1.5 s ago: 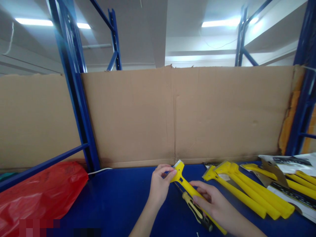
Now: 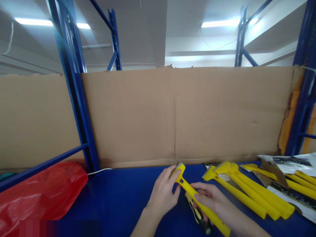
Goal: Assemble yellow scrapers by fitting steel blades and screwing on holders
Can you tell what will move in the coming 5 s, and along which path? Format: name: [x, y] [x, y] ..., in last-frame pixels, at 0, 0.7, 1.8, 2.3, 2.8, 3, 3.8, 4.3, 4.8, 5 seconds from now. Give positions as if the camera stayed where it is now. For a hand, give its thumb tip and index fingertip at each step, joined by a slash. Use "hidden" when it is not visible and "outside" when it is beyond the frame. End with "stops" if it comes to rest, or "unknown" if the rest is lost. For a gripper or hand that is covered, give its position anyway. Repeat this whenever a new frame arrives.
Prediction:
yellow scraper with steel blade: [197, 198] [166, 160] [164, 163] [183, 170] [183, 170] [183, 170] [183, 171] [181, 171] [180, 171] [170, 167]
small steel screw: hidden hidden [192, 198] [192, 185] [192, 186] [192, 186] [191, 186] [191, 186] [192, 185] [182, 177]
left hand: [174, 185]/[181, 168] [172, 170]/[173, 169] [175, 178]/[176, 173] [189, 191]/[192, 186] [194, 192]/[194, 189] [193, 192]/[193, 189] [193, 194]/[194, 191] [195, 191]/[193, 187] [196, 190]/[190, 184] [185, 181]/[181, 177]
right hand: [190, 193]/[186, 187] [200, 233]/outside [193, 197]/[194, 205] [195, 183]/[193, 189] [196, 184]/[192, 188] [196, 185]/[192, 189] [194, 184]/[197, 188] [194, 182]/[198, 185] [194, 181]/[196, 189] [192, 185]/[194, 188]

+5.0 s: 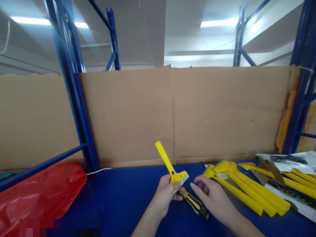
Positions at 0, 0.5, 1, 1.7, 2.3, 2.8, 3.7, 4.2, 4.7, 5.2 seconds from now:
yellow scraper with steel blade: [169, 166] [152, 164] [156, 164] [162, 164] [164, 164] [161, 163] [160, 163] [160, 163] [162, 163] [163, 163]
yellow and black screwdriver: [192, 201] [191, 186] [192, 184] [193, 182] [192, 180] [192, 180] [190, 180] [190, 181] [191, 182] [191, 183]
left hand: [184, 180]/[180, 176] [166, 173]/[163, 170] [166, 178]/[167, 174] [167, 181]/[168, 174] stops
right hand: [191, 183]/[193, 187] [196, 187]/[192, 187] [195, 185]/[191, 183] [199, 183]/[195, 180] [200, 179]/[197, 173] [201, 181]/[198, 170] [199, 181]/[199, 171] [199, 180]/[199, 177] [199, 177]/[199, 180] [200, 177]/[197, 177]

